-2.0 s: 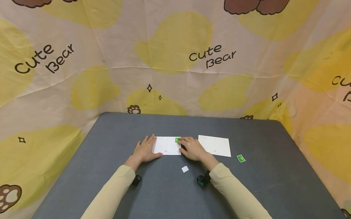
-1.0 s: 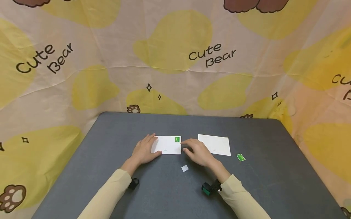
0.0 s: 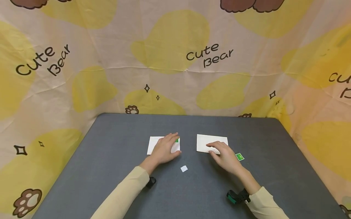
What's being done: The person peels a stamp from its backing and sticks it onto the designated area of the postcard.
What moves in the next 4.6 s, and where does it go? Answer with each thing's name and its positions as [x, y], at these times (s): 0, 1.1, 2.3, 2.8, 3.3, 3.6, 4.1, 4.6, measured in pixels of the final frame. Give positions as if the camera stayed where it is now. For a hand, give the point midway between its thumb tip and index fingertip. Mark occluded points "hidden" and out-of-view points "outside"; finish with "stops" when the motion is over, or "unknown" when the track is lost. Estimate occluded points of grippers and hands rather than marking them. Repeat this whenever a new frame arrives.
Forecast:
green postage stamp: [240, 157] [240, 157] [240, 157] [240, 157] [238, 156] [238, 154] [240, 152] [236, 150]
left hand: [178, 144] [193, 143] [199, 143] unknown
right hand: [206, 149] [236, 154] [239, 158] [239, 159] [238, 157] [238, 155] [239, 152] [235, 149]

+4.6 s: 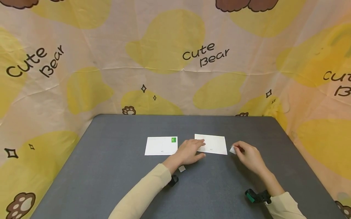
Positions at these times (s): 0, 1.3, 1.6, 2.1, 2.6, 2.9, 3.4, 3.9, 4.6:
green postage stamp: [233, 150] [207, 151] [203, 152] [196, 153] [189, 151] [186, 149] [187, 150] stops
left hand: [204, 149] [197, 152] [195, 153] [190, 155] [183, 155] [180, 153] [182, 154] stops
right hand: [232, 149] [207, 149] [202, 149] [195, 150] [190, 148] [191, 148] [188, 152] [187, 154] [185, 154]

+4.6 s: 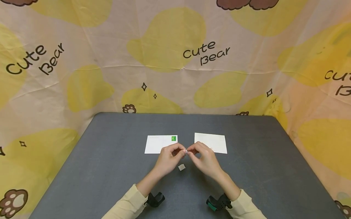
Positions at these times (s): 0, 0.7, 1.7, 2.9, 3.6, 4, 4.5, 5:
white stamp backing paper: hidden hidden [191, 149] [196, 160] [196, 162] stops
right hand: [186, 153] [188, 152] [193, 148] [198, 158] [197, 161] [197, 157] [193, 150] [192, 149]

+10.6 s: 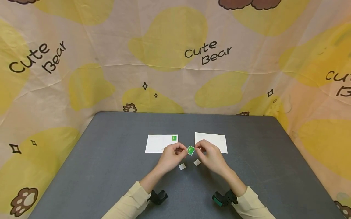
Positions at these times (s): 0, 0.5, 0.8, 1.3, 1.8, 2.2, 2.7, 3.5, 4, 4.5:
green postage stamp: [191, 150] [192, 152] [193, 152] [197, 153] [202, 154] [205, 154] [208, 153] [217, 147] [222, 143] [224, 140]
left hand: [185, 153] [187, 156] [188, 156] [188, 152] [192, 146] [194, 144] [196, 140] [198, 141] [198, 142] unknown
right hand: [194, 149] [194, 149] [195, 150] [200, 151] [204, 152] [207, 152] [210, 150] [219, 145] [224, 141] [225, 138]

